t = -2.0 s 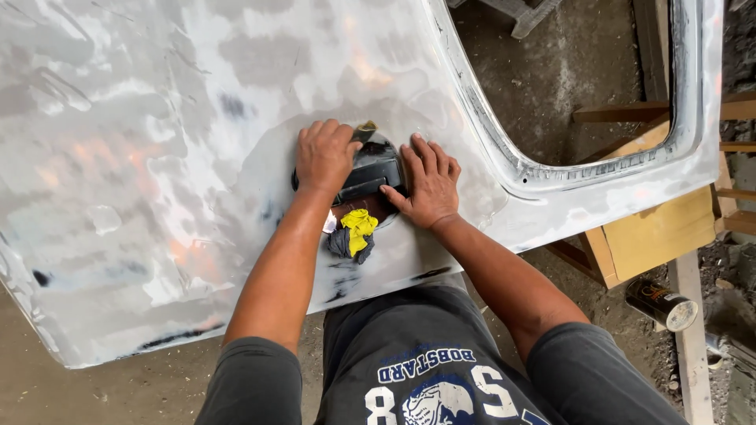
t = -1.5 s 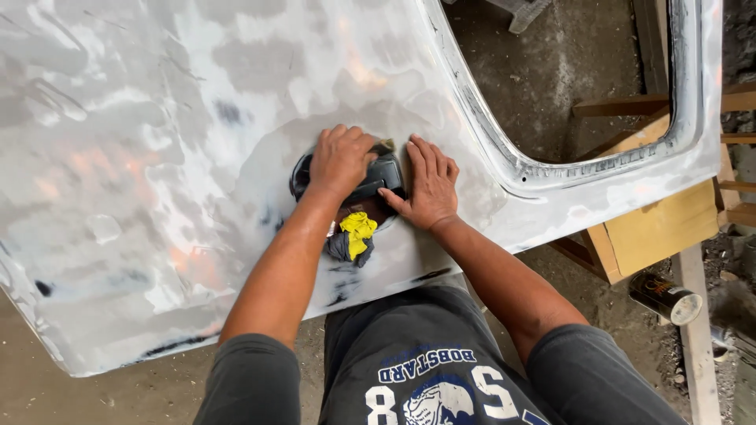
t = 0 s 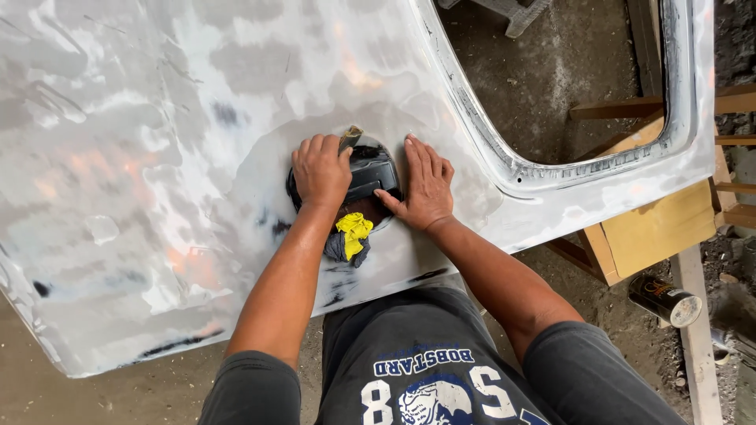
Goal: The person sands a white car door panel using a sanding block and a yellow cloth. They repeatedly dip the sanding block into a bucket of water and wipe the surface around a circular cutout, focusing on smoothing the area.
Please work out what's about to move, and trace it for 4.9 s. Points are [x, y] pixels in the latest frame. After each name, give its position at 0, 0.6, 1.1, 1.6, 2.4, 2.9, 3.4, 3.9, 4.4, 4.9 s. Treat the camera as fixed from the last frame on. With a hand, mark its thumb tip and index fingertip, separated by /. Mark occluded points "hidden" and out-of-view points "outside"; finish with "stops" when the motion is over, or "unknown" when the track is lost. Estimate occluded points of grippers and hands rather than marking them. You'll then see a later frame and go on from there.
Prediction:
sandpaper-wrapped sanding block: [348, 138] [375, 141] [344, 136] [377, 144] [358, 135] [378, 143] [373, 136] [392, 150] [375, 137] [388, 150]
left hand: [351, 151]/[342, 145] [371, 151]/[361, 148] [347, 148]/[337, 148] [376, 156]/[366, 152] [361, 147]/[353, 146] [375, 157]/[366, 154] [369, 145]/[363, 144] [383, 158]/[380, 151] [370, 151]/[362, 148] [379, 160]/[377, 152]

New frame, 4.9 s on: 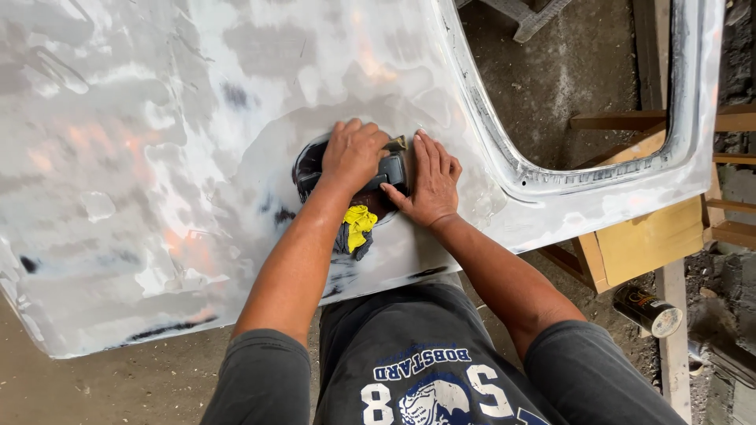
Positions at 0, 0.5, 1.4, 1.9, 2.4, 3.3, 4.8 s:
sandpaper-wrapped sanding block: [395, 144] [366, 124] [383, 138] [376, 132] [373, 130] [370, 136] [333, 139]
left hand: [386, 153]/[384, 146] [370, 137]/[361, 134] [380, 151]/[373, 148] [370, 142]/[362, 140] [372, 140]/[367, 139] [363, 145]/[357, 140] [335, 146]/[330, 140]

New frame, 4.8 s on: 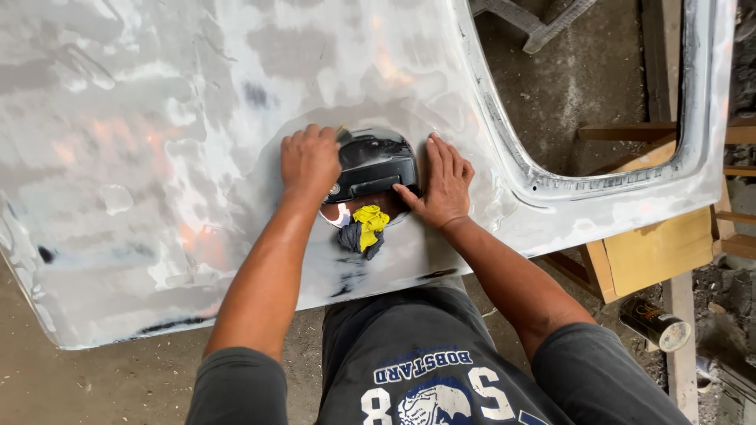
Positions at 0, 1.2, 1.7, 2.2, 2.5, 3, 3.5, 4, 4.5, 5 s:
sandpaper-wrapped sanding block: [341, 137] [363, 136] [386, 135] [365, 131] [366, 129] [346, 133] [302, 163] [304, 173] [288, 180] [291, 188]
yellow and gray cloth: [364, 230] [364, 230] [364, 230] [364, 230] [364, 230] [364, 230] [359, 229] [380, 137] [320, 162] [327, 153]
left hand: [344, 144]/[338, 138] [354, 144]/[357, 144] [375, 146]/[376, 144] [364, 141]/[358, 140] [364, 141]/[363, 137] [346, 147]/[338, 145] [309, 163]/[302, 169] [312, 171]/[305, 174] [292, 177]/[294, 180] [296, 184]/[297, 185]
right hand: [397, 189]/[433, 140] [396, 188]/[431, 139] [395, 189]/[430, 139] [396, 187]/[432, 138] [395, 187]/[432, 138] [398, 190]/[431, 142] [372, 245]/[355, 219] [385, 155]/[380, 145] [321, 173]/[318, 156] [326, 163]/[331, 146]

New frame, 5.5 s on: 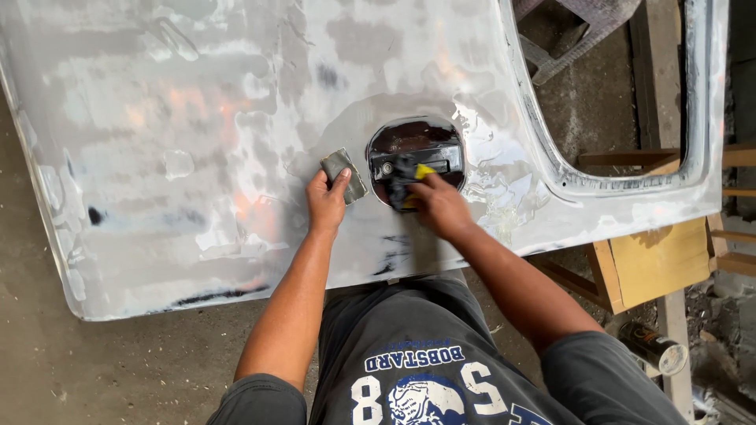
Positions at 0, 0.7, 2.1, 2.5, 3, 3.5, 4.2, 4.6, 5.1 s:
sandpaper-wrapped sanding block: [343, 175] [375, 186] [450, 140] [455, 140] [464, 160] [470, 165] [456, 180] [467, 141] [468, 121]
yellow and gray cloth: [411, 182] [441, 194] [513, 151] [509, 148] [531, 145] stops
left hand: [346, 171]/[348, 172] [382, 186]/[371, 190] [455, 143]/[443, 145] [458, 141]/[446, 141] [465, 170]/[462, 166] [448, 168]/[447, 153] [452, 191]/[448, 173] [409, 159]/[394, 133] [377, 147]/[352, 120]
right hand: [417, 205]/[410, 186] [433, 221]/[445, 205] [495, 179]/[506, 156] [491, 179]/[500, 156] [478, 167]/[491, 136] [474, 180]/[472, 164] [460, 178]/[457, 173] [469, 144]/[475, 141] [467, 130]/[480, 127]

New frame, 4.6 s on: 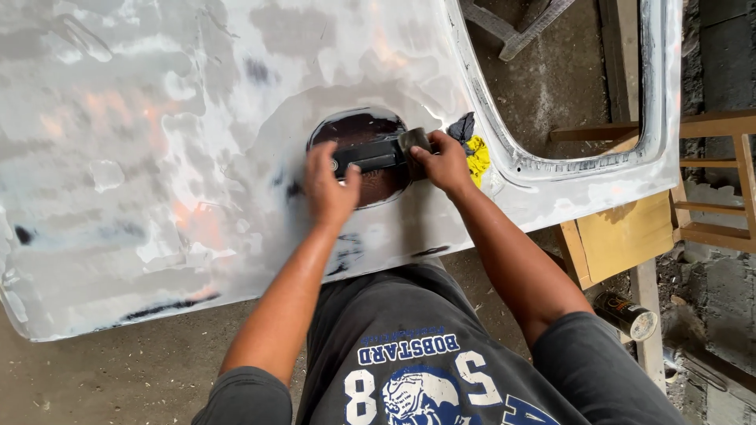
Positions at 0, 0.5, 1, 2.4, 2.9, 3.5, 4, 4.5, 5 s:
sandpaper-wrapped sanding block: [415, 144] [411, 119] [410, 119] [410, 114] [408, 118] [423, 151] [422, 159] [419, 136] [426, 139]
left hand: [353, 168]/[333, 143] [320, 157]/[290, 130] stops
right hand: [415, 147]/[423, 144] [413, 133]/[427, 129] [413, 131]/[425, 128] [411, 127]/[422, 124] [412, 130]/[422, 125] [418, 157]/[431, 157] [423, 166]/[435, 163] [423, 146]/[433, 133] [425, 153]/[437, 142]

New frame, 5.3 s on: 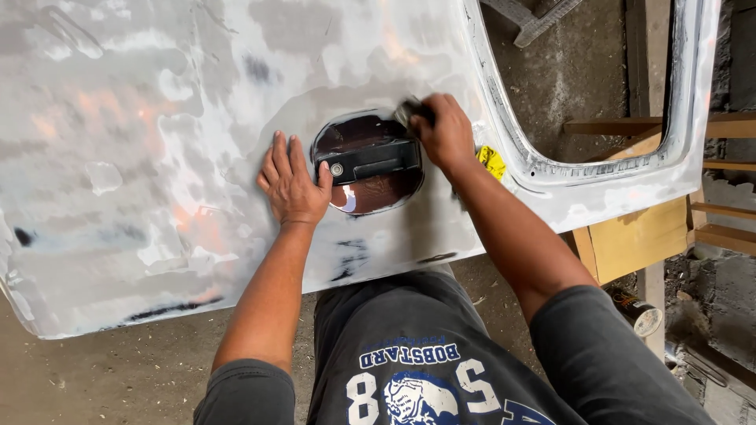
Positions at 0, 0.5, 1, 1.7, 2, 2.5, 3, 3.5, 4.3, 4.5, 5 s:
sandpaper-wrapped sanding block: [412, 114] [434, 200] [432, 183] [430, 159] [435, 166] [451, 183] [451, 183] [451, 183] [447, 177] [448, 170] [458, 153]
yellow and gray cloth: [489, 163] [489, 163] [481, 171] [301, 220] [333, 224] [308, 225] [284, 241] [294, 243] [297, 178] [323, 143] [303, 144]
left hand: [324, 165]/[292, 137] [331, 163]/[303, 135] [469, 195]/[485, 173] [308, 234]/[303, 208] [359, 236]/[351, 210] [319, 234]/[314, 210] [309, 242]/[292, 214] [316, 245]/[296, 218] [315, 181]/[303, 160] [336, 152]/[335, 131] [318, 154]/[307, 136]
right hand: [416, 117]/[425, 110] [432, 204]/[438, 189] [434, 237]/[431, 225] [434, 161]/[432, 150] [436, 176]/[437, 155] [382, 237]/[389, 195] [326, 253]/[347, 200] [331, 248]/[336, 207] [447, 187]/[457, 161] [446, 186]/[458, 167] [459, 164]/[469, 144]

